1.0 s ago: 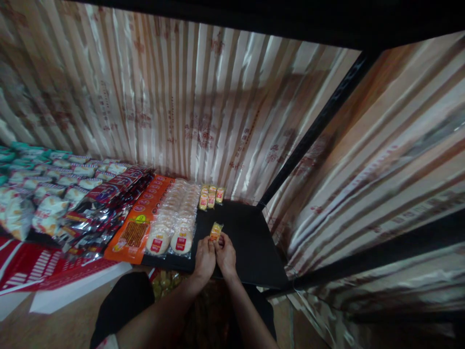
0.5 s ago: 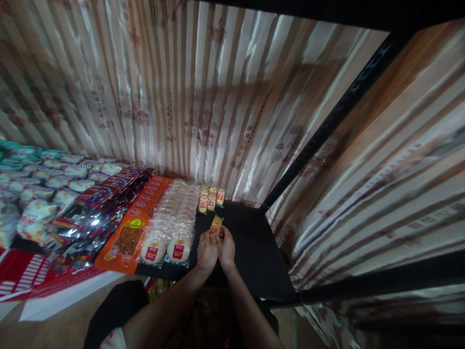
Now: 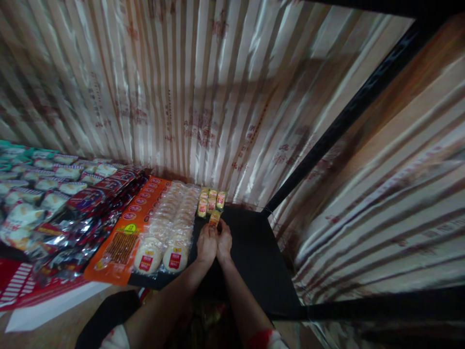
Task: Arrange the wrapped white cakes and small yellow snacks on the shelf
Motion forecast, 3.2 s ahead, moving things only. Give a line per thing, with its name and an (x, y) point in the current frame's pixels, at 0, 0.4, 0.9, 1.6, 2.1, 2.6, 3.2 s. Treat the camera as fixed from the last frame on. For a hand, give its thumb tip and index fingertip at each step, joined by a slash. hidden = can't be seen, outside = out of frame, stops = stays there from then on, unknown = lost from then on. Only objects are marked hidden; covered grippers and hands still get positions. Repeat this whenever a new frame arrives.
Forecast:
small yellow snack packet: (214, 218) (214, 214) (211, 211) stops
left hand: (210, 229)/(211, 224) (209, 222)/(208, 217) stops
right hand: (216, 227)/(217, 219) (216, 221)/(217, 214) (214, 218)/(214, 211) (213, 215)/(213, 210) (211, 214)/(214, 210) (212, 218)/(215, 212) (212, 234)/(212, 224)

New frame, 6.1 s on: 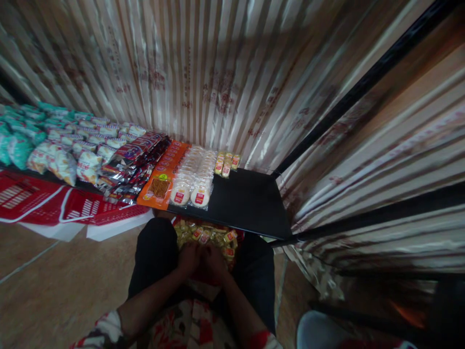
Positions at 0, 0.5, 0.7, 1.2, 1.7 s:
small yellow snack packet: hidden (209, 242) (212, 238) (217, 225) (225, 213)
left hand: (199, 248)/(200, 248) (203, 246)/(206, 240) (206, 242)/(209, 237) (212, 231)/(215, 229) (219, 221)/(222, 218)
right hand: (207, 251)/(202, 250) (217, 234)/(215, 237) (218, 231)/(217, 231) (222, 223)/(223, 222) (227, 221)/(227, 217)

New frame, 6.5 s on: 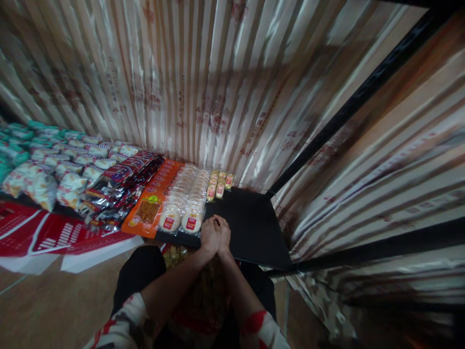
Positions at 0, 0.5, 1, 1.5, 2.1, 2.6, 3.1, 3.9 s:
left hand: (214, 224)/(217, 221) (213, 243)/(216, 239) (207, 265)/(211, 260) (176, 280)/(180, 268) (173, 279)/(175, 265) (176, 278)/(181, 268) (183, 273)/(188, 262) (201, 262)/(200, 252)
right hand: (216, 224)/(213, 217) (215, 242)/(212, 234) (210, 264)/(206, 254) (192, 279)/(189, 274) (190, 285)/(188, 271) (193, 278)/(191, 269) (197, 274)/(195, 270) (212, 272)/(209, 263)

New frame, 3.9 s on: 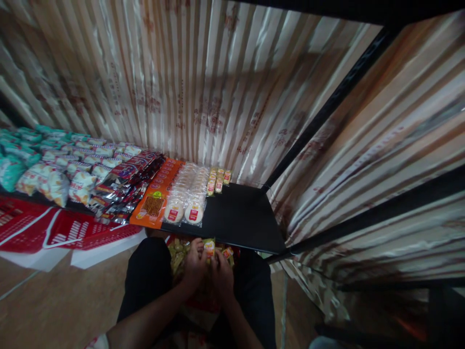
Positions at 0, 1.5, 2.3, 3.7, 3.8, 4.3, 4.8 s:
small yellow snack packet: (209, 249) (222, 212) (222, 199) (219, 190) stops
left hand: (204, 248)/(203, 240) (218, 217)/(219, 211) (221, 203)/(221, 201) (219, 198)/(217, 193) stops
right hand: (214, 257)/(211, 250) (222, 219)/(225, 211) (223, 204)/(224, 199) (221, 196)/(222, 192) stops

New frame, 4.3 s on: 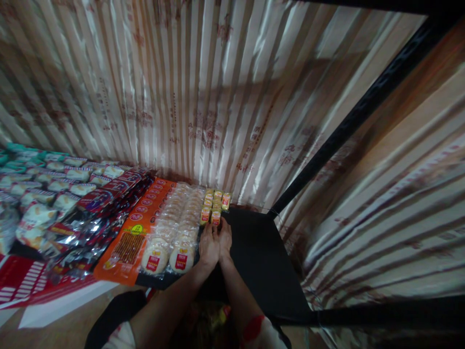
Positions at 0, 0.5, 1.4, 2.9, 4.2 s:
left hand: (214, 231)/(213, 224) (214, 231)/(213, 223) (213, 232)/(214, 225) (215, 236)/(215, 230) (206, 314)/(215, 307)
right hand: (217, 226)/(219, 218) (217, 225)/(218, 218) (216, 227)/(217, 219) (219, 232)/(218, 223) (213, 308)/(206, 292)

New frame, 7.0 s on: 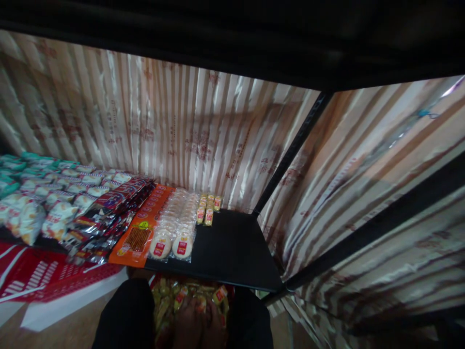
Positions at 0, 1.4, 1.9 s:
small yellow snack packet: (201, 305) (221, 252) (224, 237)
left hand: (198, 307)/(202, 305) (214, 263)/(221, 255) (219, 249)/(223, 238)
right hand: (202, 309)/(203, 300) (226, 257)/(225, 250) (226, 242)/(227, 237)

